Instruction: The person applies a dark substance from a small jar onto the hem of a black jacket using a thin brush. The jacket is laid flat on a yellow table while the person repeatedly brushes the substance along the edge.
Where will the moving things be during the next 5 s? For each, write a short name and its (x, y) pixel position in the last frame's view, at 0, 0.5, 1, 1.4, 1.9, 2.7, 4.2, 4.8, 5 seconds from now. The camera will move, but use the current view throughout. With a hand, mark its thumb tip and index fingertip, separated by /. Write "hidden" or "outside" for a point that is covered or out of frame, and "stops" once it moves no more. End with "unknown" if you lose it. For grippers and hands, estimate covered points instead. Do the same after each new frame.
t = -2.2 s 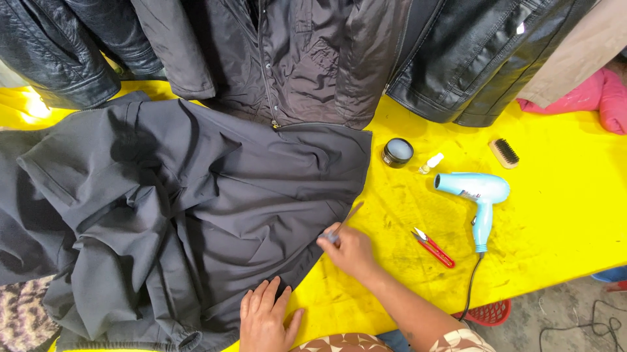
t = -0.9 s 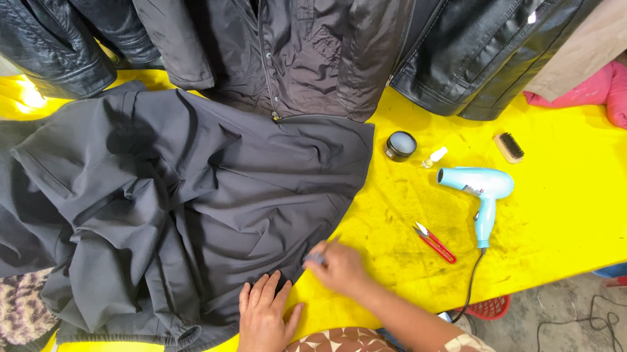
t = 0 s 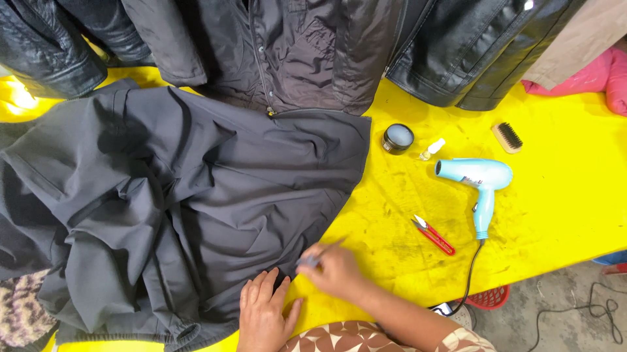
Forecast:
thin brown-handled brush: (320, 254) (332, 229) (334, 216) (330, 222) (332, 228) (305, 266) (319, 253) (303, 272) (333, 232)
right hand: (299, 268)/(303, 262) (308, 245)/(314, 241) (313, 234)/(320, 230) (309, 241)/(316, 235) (313, 242)/(319, 236) (294, 272)/(301, 263) (299, 264)/(304, 259) (293, 280)/(300, 269) (323, 237)/(327, 232)

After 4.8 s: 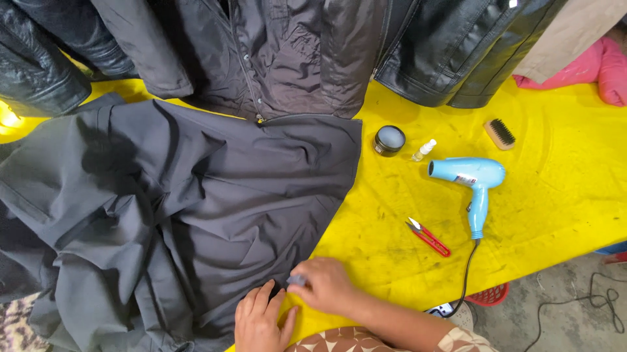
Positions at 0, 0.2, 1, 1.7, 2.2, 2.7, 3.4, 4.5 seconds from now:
thin brown-handled brush: (298, 280) (327, 237) (323, 244) (316, 257) (310, 256) (303, 249) (378, 194) (320, 245)
left hand: (294, 309)/(282, 293) (295, 309)/(283, 292) (294, 308)/(282, 290) (295, 309)/(283, 292) (297, 308)/(286, 291) (295, 307)/(284, 290) (292, 309)/(281, 294) (326, 296)/(315, 270)
right hand: (287, 288)/(294, 277) (317, 243)/(322, 237) (303, 255)/(308, 254) (305, 262)/(309, 254) (298, 264)/(304, 257) (293, 265)/(305, 259) (339, 211)/(338, 211) (307, 254)/(315, 246)

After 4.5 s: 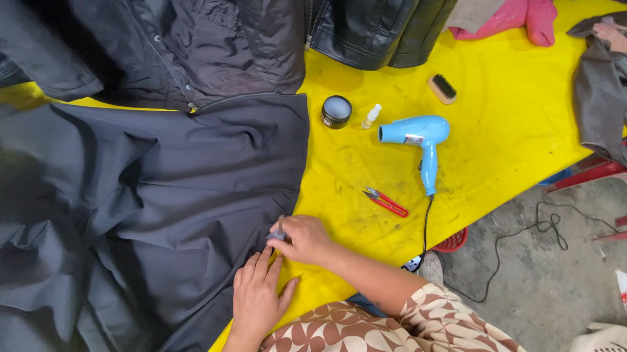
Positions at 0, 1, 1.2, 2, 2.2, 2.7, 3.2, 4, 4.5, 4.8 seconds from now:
thin brown-handled brush: (279, 230) (294, 203) (294, 218) (300, 187) (280, 236) (286, 231) (297, 211) (309, 201) (299, 210) (310, 179)
right hand: (268, 242)/(275, 232) (282, 220)/(288, 213) (275, 231)/(280, 224) (284, 205)/(293, 200) (270, 242)/(277, 233) (271, 246)/(277, 238) (283, 227)/(290, 218) (289, 217)/(296, 213) (278, 232)/(283, 232) (294, 196)/(303, 194)

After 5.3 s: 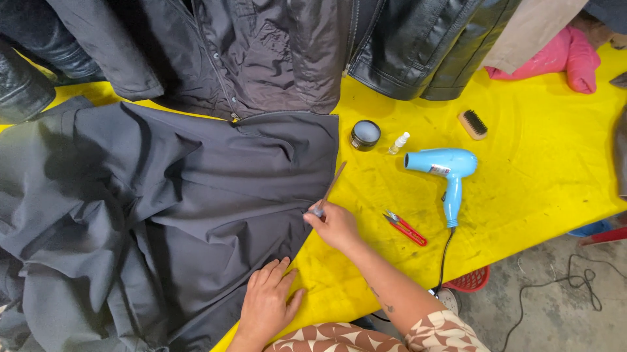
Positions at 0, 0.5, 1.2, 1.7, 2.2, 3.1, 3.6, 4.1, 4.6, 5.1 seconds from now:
thin brown-handled brush: (327, 194) (329, 200) (329, 204) (326, 213) (309, 235) (304, 253) (311, 247) (320, 225) (334, 208) (334, 206)
right hand: (305, 215)/(311, 215) (311, 213)/(319, 210) (314, 218)/(322, 214) (304, 228)/(310, 224) (295, 247)/(307, 242) (291, 261)/(298, 253) (295, 257)/(301, 251) (305, 236)/(311, 228) (317, 219)/(323, 213) (319, 218)/(327, 214)

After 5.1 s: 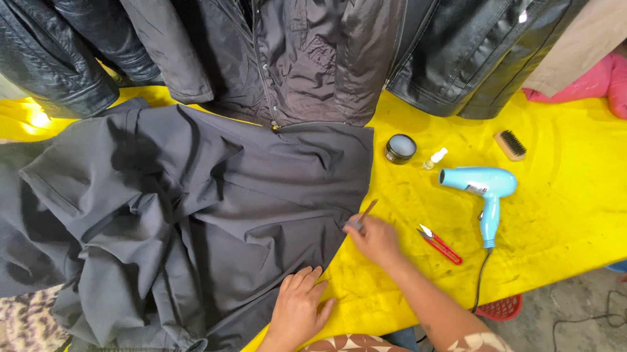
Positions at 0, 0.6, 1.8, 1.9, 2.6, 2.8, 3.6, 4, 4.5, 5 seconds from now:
thin brown-handled brush: (362, 217) (360, 214) (359, 215) (357, 218) (352, 215) (349, 206) (362, 219) (356, 202) (363, 206) (362, 205)
left hand: (332, 300)/(326, 284) (328, 301)/(323, 286) (324, 313)/(320, 299) (324, 313)/(320, 298) (330, 329)/(325, 306) (331, 330)/(327, 307) (342, 263)/(344, 238) (341, 266)/(339, 242) unknown
right hand: (346, 228)/(354, 225) (340, 230)/(344, 227) (339, 230)/(349, 226) (340, 230)/(350, 227) (339, 225)/(346, 219) (339, 222)/(347, 218) (342, 234)/(345, 229) (346, 212)/(354, 208) (346, 217)/(354, 210) (343, 217)/(350, 209)

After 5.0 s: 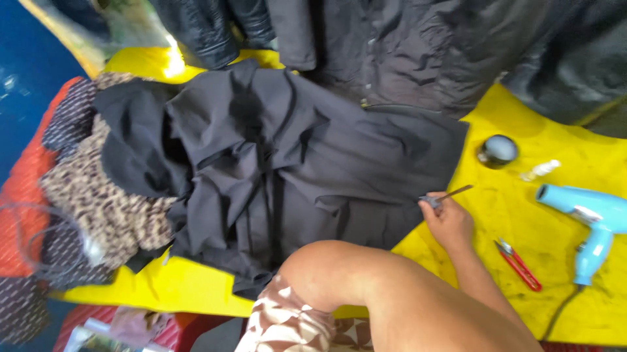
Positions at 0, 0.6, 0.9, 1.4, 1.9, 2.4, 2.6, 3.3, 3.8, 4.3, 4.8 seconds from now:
thin brown-handled brush: (446, 196) (455, 214) (453, 184) (452, 186) (447, 186) (452, 180) (461, 184) (452, 194) (454, 187) (456, 201) (475, 193)
left hand: outside (412, 218)/(416, 204) (412, 223)/(414, 206) (411, 224)/(415, 206) (411, 225)/(414, 208) (412, 223)/(415, 206) (413, 223)/(415, 207) (414, 222)/(417, 205) (414, 222)/(419, 213) (412, 225)/(416, 216) (410, 226)/(414, 216)
right hand: (421, 203)/(430, 196) (418, 213)/(423, 209) (422, 196)/(433, 203) (423, 200)/(434, 206) (422, 201)/(432, 208) (426, 195)/(436, 202) (423, 197)/(432, 201) (425, 203)/(432, 202) (425, 199)/(434, 199) (424, 207)/(430, 205) (428, 200)/(434, 201)

